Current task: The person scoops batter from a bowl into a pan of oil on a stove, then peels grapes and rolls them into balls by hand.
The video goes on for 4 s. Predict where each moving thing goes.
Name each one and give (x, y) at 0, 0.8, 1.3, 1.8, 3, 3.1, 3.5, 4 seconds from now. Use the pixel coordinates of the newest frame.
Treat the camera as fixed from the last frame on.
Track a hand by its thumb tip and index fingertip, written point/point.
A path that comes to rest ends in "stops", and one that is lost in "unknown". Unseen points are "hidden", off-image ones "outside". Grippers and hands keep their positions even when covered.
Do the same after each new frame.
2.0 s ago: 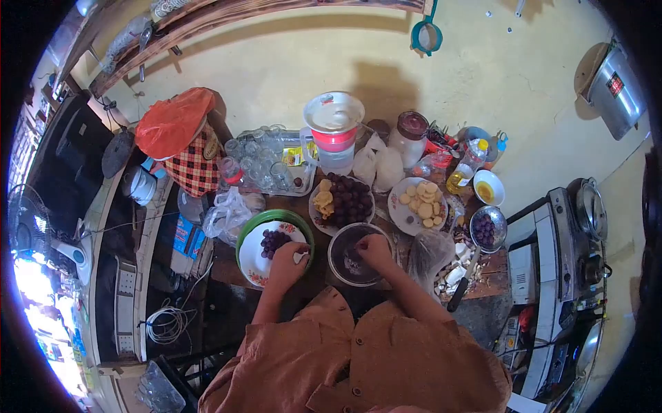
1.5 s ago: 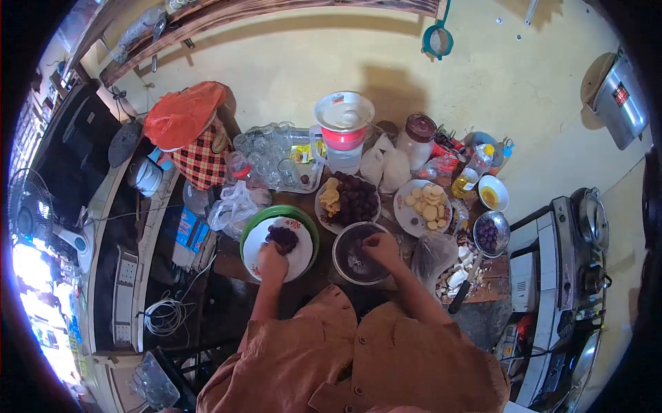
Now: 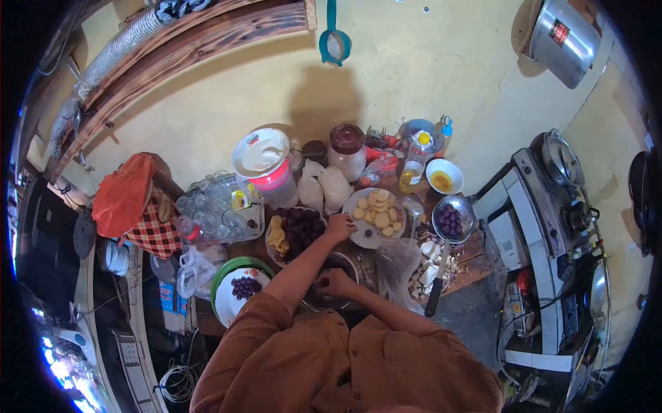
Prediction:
white floral bowl of batter: (261, 153) (261, 153) (261, 153) (261, 153) (264, 150) (270, 150) (366, 224) (510, 342)
metal spoon: (284, 152) (284, 152) (284, 152) (284, 152) (290, 152) (296, 151) (395, 225) (527, 354)
left hand: (357, 229)/(351, 225) (324, 236)/(323, 226) (280, 255)/(299, 249) (263, 269)/(274, 281) (255, 293)/(258, 286) (249, 277)/(252, 272) (293, 223)/(334, 219) (506, 330)/(511, 326)
right hand: (319, 289)/(319, 282) (320, 275)/(318, 267) (303, 280)/(293, 260) (321, 270)/(319, 257) (273, 160)/(274, 151) (282, 162)/(288, 154) (390, 254)/(390, 238) (534, 366)/(543, 354)

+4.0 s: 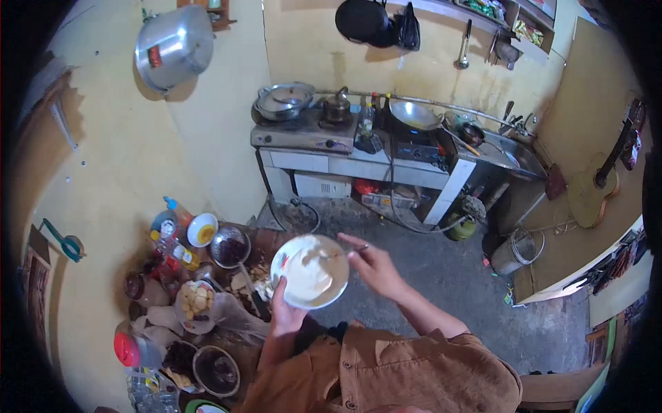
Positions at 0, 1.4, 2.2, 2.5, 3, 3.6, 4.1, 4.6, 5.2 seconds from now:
white floral bowl of batter: (309, 272) (421, 133) (448, 121) (449, 123) (436, 130) (418, 121) (412, 114) (415, 112) (393, 124)
metal spoon: (341, 254) (431, 124) (450, 116) (456, 120) (441, 124) (423, 121) (427, 111) (429, 110) (404, 125)
batter-coated round slice: hidden hidden (442, 125) (447, 123) (432, 123) (413, 120) (417, 112) (419, 110) (395, 124)
left hand: (282, 277)/(298, 263) (405, 127)/(413, 134) (434, 116)/(439, 122) (435, 118)/(439, 122) (422, 125)/(426, 130) (404, 116)/(409, 123) (398, 109)/(403, 116) (402, 109)/(406, 115) (381, 121)/(383, 124)
right hand: (350, 256)/(346, 239) (438, 125)/(437, 123) (452, 110)/(451, 110) (459, 114)/(458, 113) (445, 120)/(445, 120) (428, 116)/(428, 116) (433, 105)/(431, 106) (435, 104)/(432, 106) (419, 149)/(422, 151)

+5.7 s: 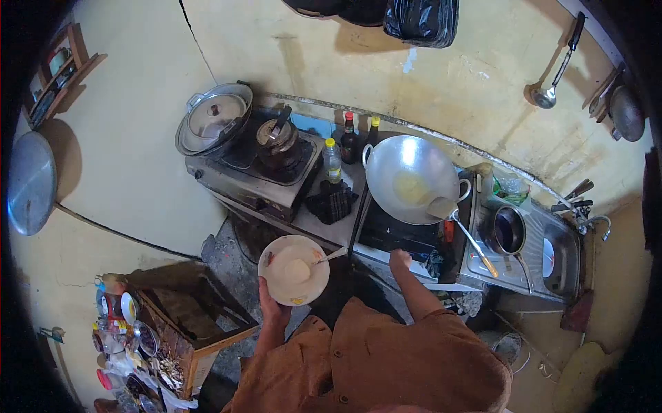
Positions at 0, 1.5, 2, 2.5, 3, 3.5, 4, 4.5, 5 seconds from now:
white floral bowl of batter: (294, 271) (305, 279) (325, 268) (356, 232) (359, 224) (346, 218) (319, 232) (305, 242) (305, 245)
metal spoon: (327, 258) (340, 272) (370, 256) (413, 221) (419, 219) (426, 216) (423, 196) (404, 194) (404, 199)
batter-coated round slice: (297, 271) (321, 271) (349, 250) (391, 213) (398, 214) (406, 208) (409, 192) (398, 197) (404, 196)
left hand: (259, 277)/(276, 265) (272, 279)/(291, 271) (291, 265)/(311, 259) (321, 230)/(342, 225) (327, 222)/(345, 217) (309, 220)/(330, 212) (284, 239)/(304, 228) (273, 250)/(292, 238) (272, 253)/(291, 241)
right hand: (393, 257)/(394, 258) (363, 257)/(348, 268) (399, 241)/(382, 250) (441, 214)/(427, 218) (445, 212)/(433, 218) (450, 212)/(438, 216) (440, 187)/(430, 192) (407, 191)/(410, 193) (408, 201)/(410, 200)

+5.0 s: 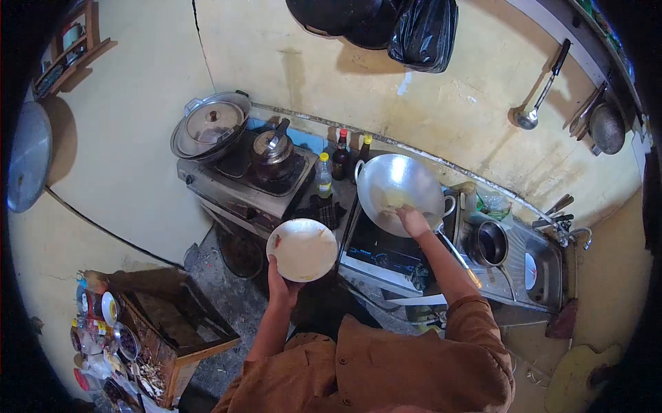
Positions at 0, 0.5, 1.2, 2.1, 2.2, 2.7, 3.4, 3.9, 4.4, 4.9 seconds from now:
white floral bowl of batter: (302, 250) (299, 252) (298, 253) (317, 261) (315, 259) (338, 250) (358, 207) (340, 213) (338, 214) (337, 219)
metal spoon: (394, 212) (405, 206) (413, 203) (336, 260) (341, 265) (375, 251) (421, 193) (413, 200) (417, 198) (424, 192)
left hand: (270, 256)/(288, 246) (267, 256)/(286, 248) (265, 257)/(284, 248) (281, 261)/(299, 251) (281, 260)/(299, 253) (306, 250)/(323, 245) (332, 210)/(344, 207) (311, 224)/(324, 213) (307, 224)/(320, 213) (304, 225)/(320, 217)
right hand: (398, 214)/(399, 213) (410, 210)/(409, 209) (433, 205)/(425, 206) (358, 261)/(351, 262) (360, 267)/(354, 267) (403, 240)/(387, 248) (435, 188)/(430, 193) (415, 200)/(417, 202) (421, 201)/(420, 198) (447, 197)/(434, 196)

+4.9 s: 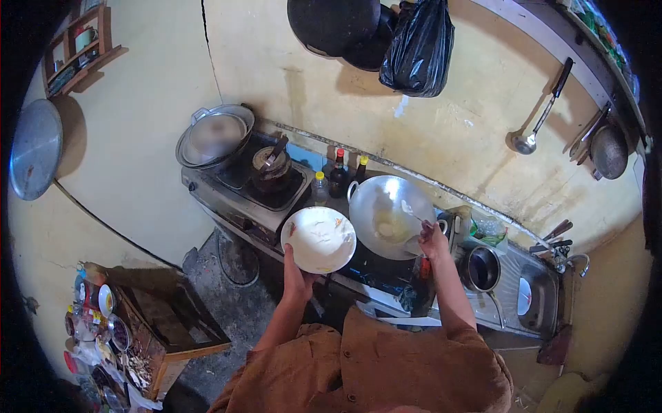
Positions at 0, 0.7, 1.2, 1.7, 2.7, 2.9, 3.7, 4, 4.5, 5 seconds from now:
white floral bowl of batter: (319, 240) (296, 270) (285, 278) (286, 274) (288, 274) (290, 273) (297, 277) (303, 282) (298, 280) (298, 278)
metal spoon: (414, 216) (341, 251) (304, 281) (285, 292) (284, 301) (294, 301) (306, 297) (311, 286) (293, 292) (288, 301)
left hand: (286, 244)/(304, 236) (261, 268)/(283, 261) (252, 276)/(273, 270) (252, 273)/(275, 267) (253, 276)/(277, 269) (254, 275)/(278, 268) (265, 277)/(287, 270) stops
right hand: (437, 222)/(424, 220) (374, 258)/(361, 257) (320, 285)/(319, 282) (306, 296)/(301, 293) (305, 312)/(301, 307) (310, 312)/(306, 307) (331, 293)/(319, 297) (336, 284)/(323, 287) (306, 296)/(301, 293) (296, 304)/(292, 307)

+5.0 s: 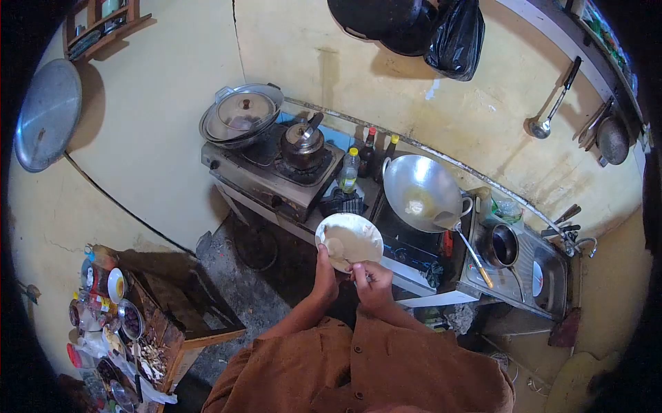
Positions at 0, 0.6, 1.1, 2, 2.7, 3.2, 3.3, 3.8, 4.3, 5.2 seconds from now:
white floral bowl of batter: (350, 243) (357, 244) (379, 247) (396, 204) (340, 228) (343, 224) (344, 224) (347, 221) (347, 219) (354, 253)
metal spoon: (349, 261) (383, 242) (404, 237) (455, 180) (425, 174) (430, 177) (430, 178) (432, 184) (444, 183) (393, 243)
batter-coated round slice: (334, 247) (360, 233) (382, 231) (440, 175) (417, 183) (421, 195) stops
left hand: (318, 245)/(338, 239) (325, 242)/(343, 237) (349, 239)/(365, 236) (371, 203)/(381, 203) (313, 246)/(319, 230) (317, 238)/(323, 228) (317, 238)/(324, 229) (317, 234)/(328, 223) (317, 229)/(327, 222) (321, 247)/(340, 245)
right hand: (359, 263)/(352, 268) (416, 238)/(396, 246) (433, 234)/(417, 237) (466, 179)/(460, 182) (432, 184)/(432, 184) (438, 183)/(437, 181) (438, 188)/(436, 186) (441, 195)/(440, 194) (452, 189)/(449, 186) (419, 258)/(409, 253)

